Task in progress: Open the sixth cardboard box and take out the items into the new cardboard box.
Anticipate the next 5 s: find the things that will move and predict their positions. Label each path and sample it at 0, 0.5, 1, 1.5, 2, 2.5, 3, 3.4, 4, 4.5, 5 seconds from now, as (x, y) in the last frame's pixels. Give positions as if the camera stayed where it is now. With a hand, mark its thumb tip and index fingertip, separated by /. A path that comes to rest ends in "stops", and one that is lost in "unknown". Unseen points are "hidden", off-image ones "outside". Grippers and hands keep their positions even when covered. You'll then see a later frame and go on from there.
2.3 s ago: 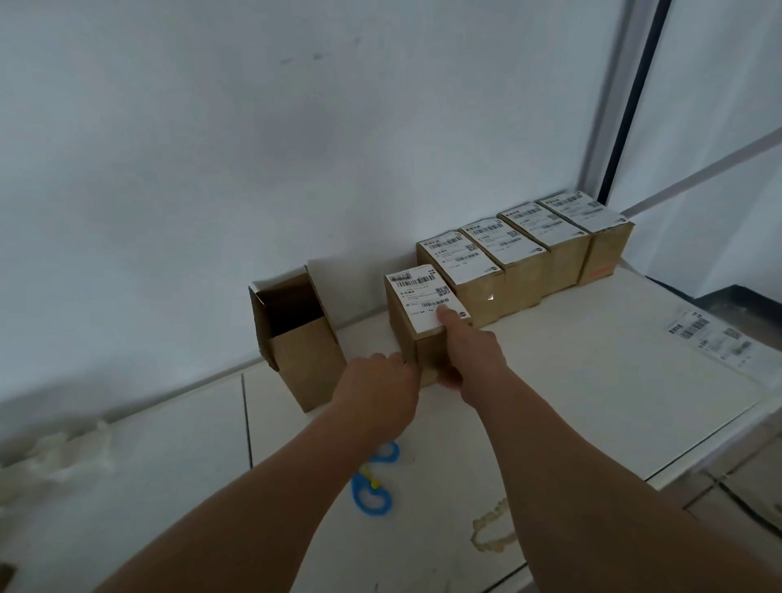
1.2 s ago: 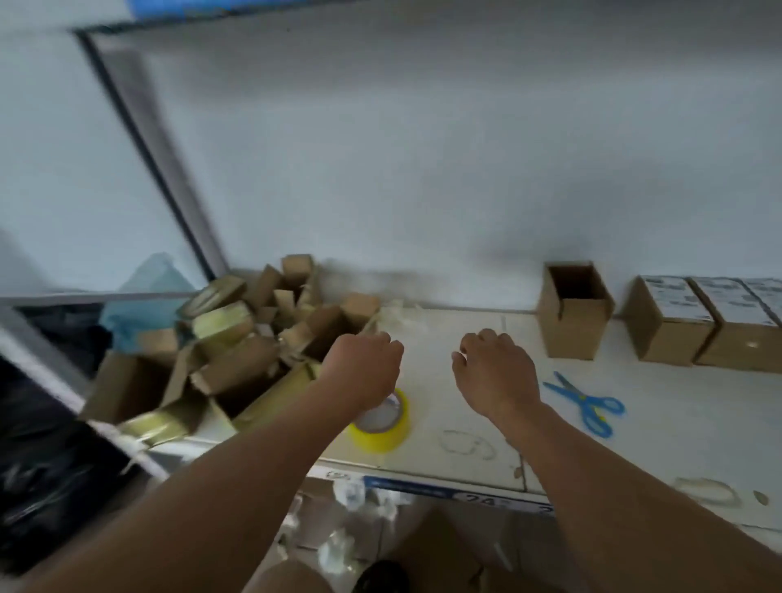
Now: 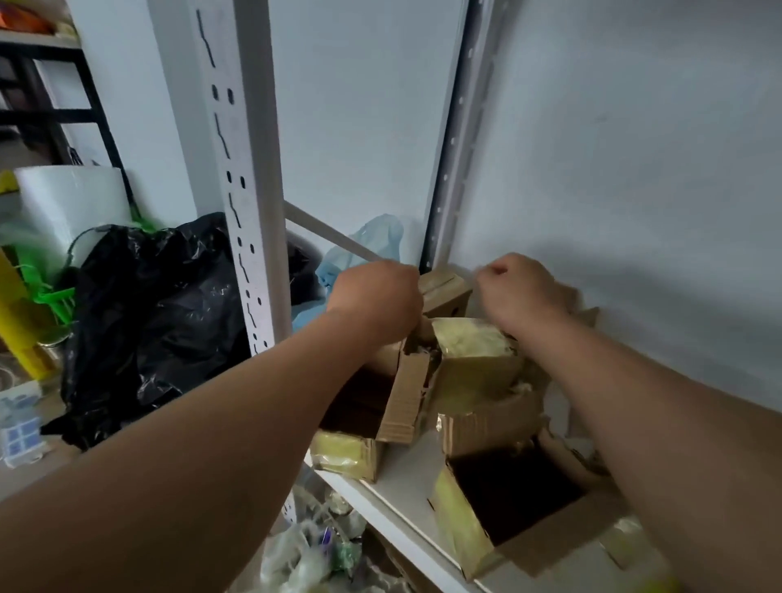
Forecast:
small taped cardboard box: (442, 297) (428, 295) (440, 296) (542, 222) outside outside outside outside outside outside outside
left hand: (407, 284)/(400, 294) (407, 298)/(394, 301) (425, 282)/(424, 278) (526, 218)/(534, 202) outside outside outside outside outside outside outside

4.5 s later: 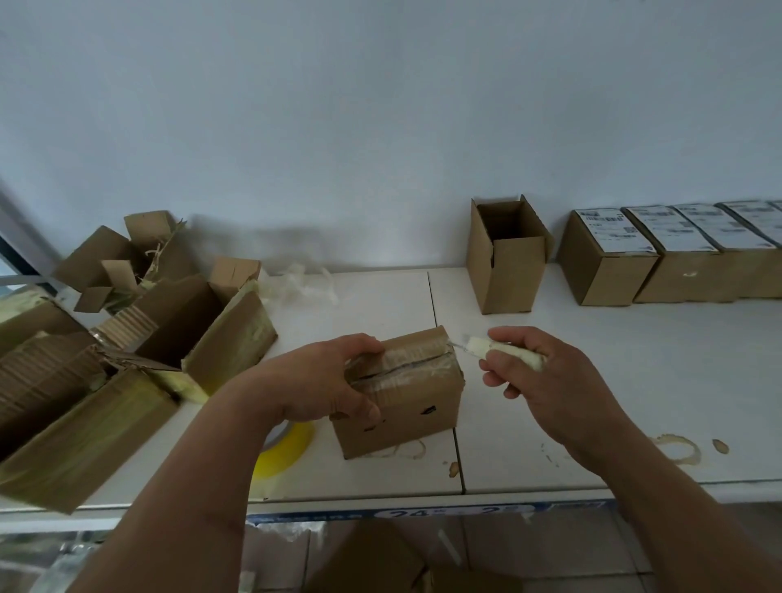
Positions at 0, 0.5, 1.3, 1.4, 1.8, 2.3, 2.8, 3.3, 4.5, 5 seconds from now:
small taped cardboard box: (401, 393) (401, 393) (428, 393) (444, 400) (512, 426) (461, 388) (459, 386) (456, 384) (457, 384) (442, 383)
cream utility knife: (501, 351) (502, 350) (556, 353) (563, 354) (622, 361) (612, 363) (578, 355) (586, 352) (588, 388) (482, 322)
left hand: (381, 412)/(388, 341) (382, 414)/(388, 341) (432, 391)/(405, 353) (416, 387)/(427, 360) (497, 456)/(492, 398) (468, 396)/(462, 335) (462, 400)/(452, 342) (463, 397)/(448, 339) (460, 397)/(448, 334) (418, 388)/(403, 305)
right hand: (492, 347)/(488, 333) (492, 347)/(487, 332) (542, 346)/(549, 350) (547, 346)/(553, 352) (609, 338)/(603, 343) (601, 350)/(590, 351) (570, 343)/(565, 344) (581, 342)/(573, 342) (579, 380)/(569, 380) (474, 317)/(465, 327)

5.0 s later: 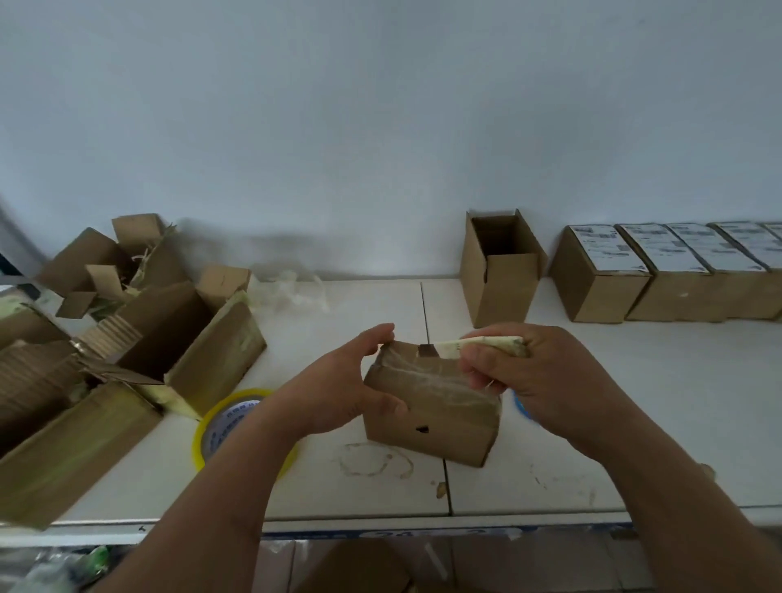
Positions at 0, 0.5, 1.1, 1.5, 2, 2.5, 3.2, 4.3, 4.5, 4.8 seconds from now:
small taped cardboard box: (433, 403) (428, 414) (426, 415) (426, 416) (432, 411) (435, 406) (444, 410) (414, 403) (414, 400) (421, 401)
cream utility knife: (474, 348) (423, 355) (423, 360) (435, 368) (525, 388) (592, 404) (554, 437) stops
left hand: (408, 408)/(395, 321) (396, 410)/(390, 328) (395, 410)/(393, 330) (399, 407)/(395, 330) (399, 405)/(397, 330) (402, 399)/(408, 334) (425, 418)/(433, 375) (390, 413)/(374, 386) (390, 410)/(384, 368) (395, 418)/(395, 376)
right hand: (466, 342)/(457, 351) (419, 346)/(410, 357) (419, 352)/(407, 357) (437, 361)/(422, 368) (527, 381)/(517, 401) (586, 402)/(578, 412) (552, 389)/(577, 379) (434, 367)/(448, 368) (445, 354)/(452, 363) (458, 337)/(459, 355)

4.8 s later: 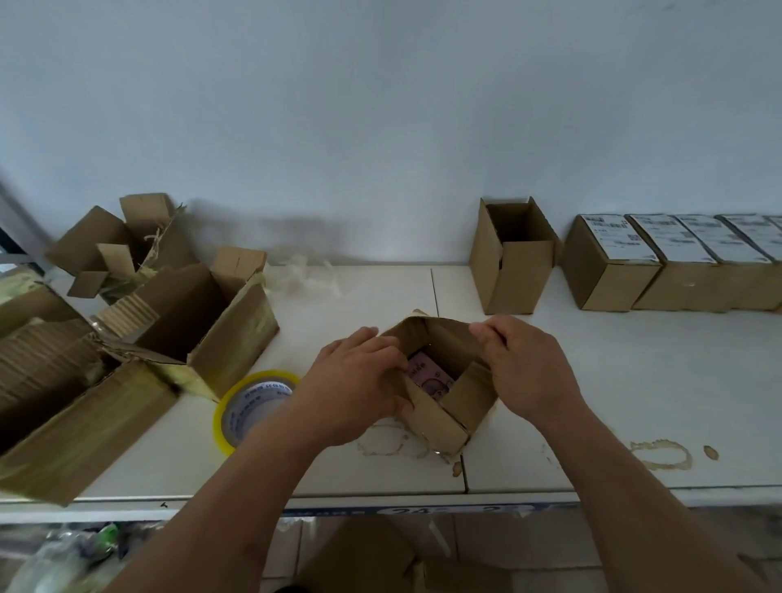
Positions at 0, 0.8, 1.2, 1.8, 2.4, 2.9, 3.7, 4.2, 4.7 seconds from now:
small taped cardboard box: (440, 383) (432, 388) (438, 372) (404, 376) (399, 364) (400, 364) (333, 318) (329, 310) (329, 310)
pink cartoon product box: (429, 377) (423, 374) (425, 374) (398, 377) (408, 377) (396, 372) (335, 322) stops
left hand: (415, 399)/(413, 358) (405, 396)/(408, 375) (405, 386)/(406, 366) (386, 346)/(360, 334) (319, 295)/(325, 280) (355, 299)/(352, 317) (317, 313)/(308, 296) (423, 287)/(418, 289) (427, 281)/(421, 273)
right hand: (477, 321)/(476, 338) (389, 309)/(395, 314) (434, 285)/(440, 286) (399, 356)/(442, 352) (455, 361)/(450, 327) (438, 383)/(449, 343) (349, 344)/(385, 325) (540, 219)/(560, 224) (554, 240)/(540, 271)

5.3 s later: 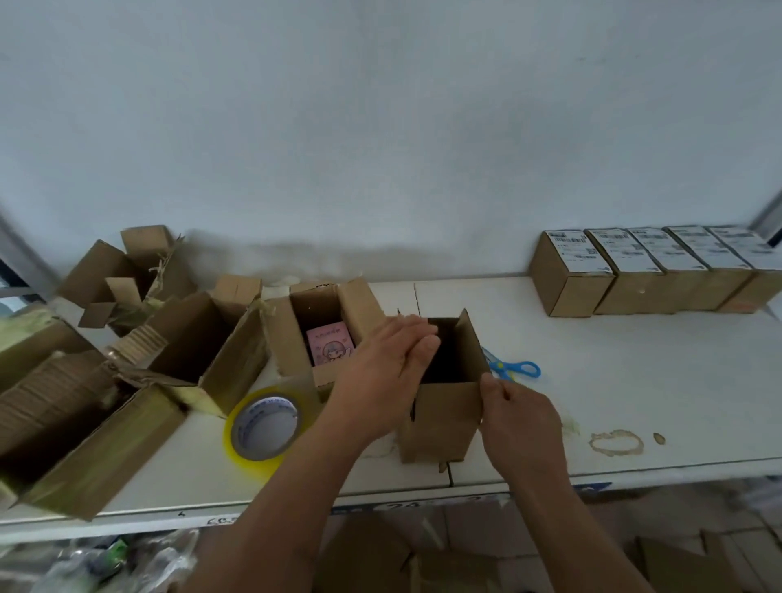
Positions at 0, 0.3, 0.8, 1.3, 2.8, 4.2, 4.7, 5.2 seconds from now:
small taped cardboard box: (324, 335) (324, 335) (324, 335) (324, 335) (324, 335) (344, 331) (359, 335) (356, 333)
plain open-top cardboard box: (442, 388) (444, 391) (443, 393) (451, 387) (460, 397) (381, 378) stops
left hand: (432, 335)/(436, 319) (425, 367)/(431, 348) (447, 436)/(417, 360) (454, 435)/(419, 338) (455, 340)/(441, 322) (320, 340)/(307, 343) stops
right hand: (491, 370)/(480, 402) (475, 364)/(475, 397) (453, 457)/(458, 375) (464, 439)/(495, 344) (453, 459)/(477, 380) (327, 322)/(314, 338) (330, 313)/(327, 335) (325, 295)/(344, 312)

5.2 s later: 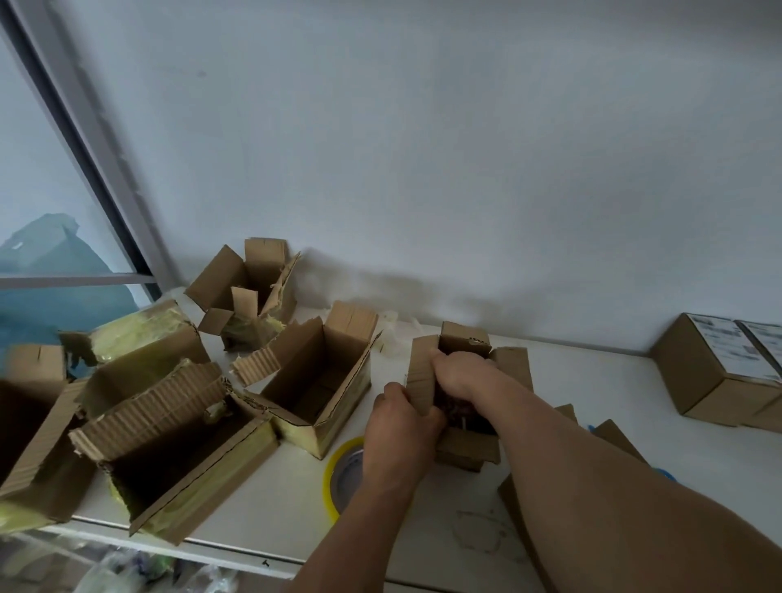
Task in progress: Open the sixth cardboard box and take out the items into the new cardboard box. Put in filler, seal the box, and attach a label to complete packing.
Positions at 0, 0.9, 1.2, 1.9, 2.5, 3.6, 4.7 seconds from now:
small taped cardboard box: (467, 394) (452, 401) (459, 414) stops
plain open-top cardboard box: (562, 487) (562, 487) (562, 487) (649, 559) (661, 561) hidden (659, 570)
pink cartoon product box: (458, 411) (473, 369) (589, 415) (650, 567) (650, 564) hidden (642, 571)
crumpled translucent filler: (396, 333) (396, 333) (396, 333) (396, 333) (396, 333) (371, 309) (622, 391)
left hand: (437, 404)/(413, 393) (430, 400)/(405, 385) (434, 425)/(405, 401) (553, 477)/(548, 511) (557, 450)/(549, 493) (378, 319)/(375, 315) (523, 358)/(518, 354)
right hand: (443, 346)/(453, 366) (481, 344)/(476, 340) (603, 382)/(609, 362) (622, 504)/(640, 519) (613, 471)/(622, 492) (385, 326)/(380, 312) (615, 393)/(618, 390)

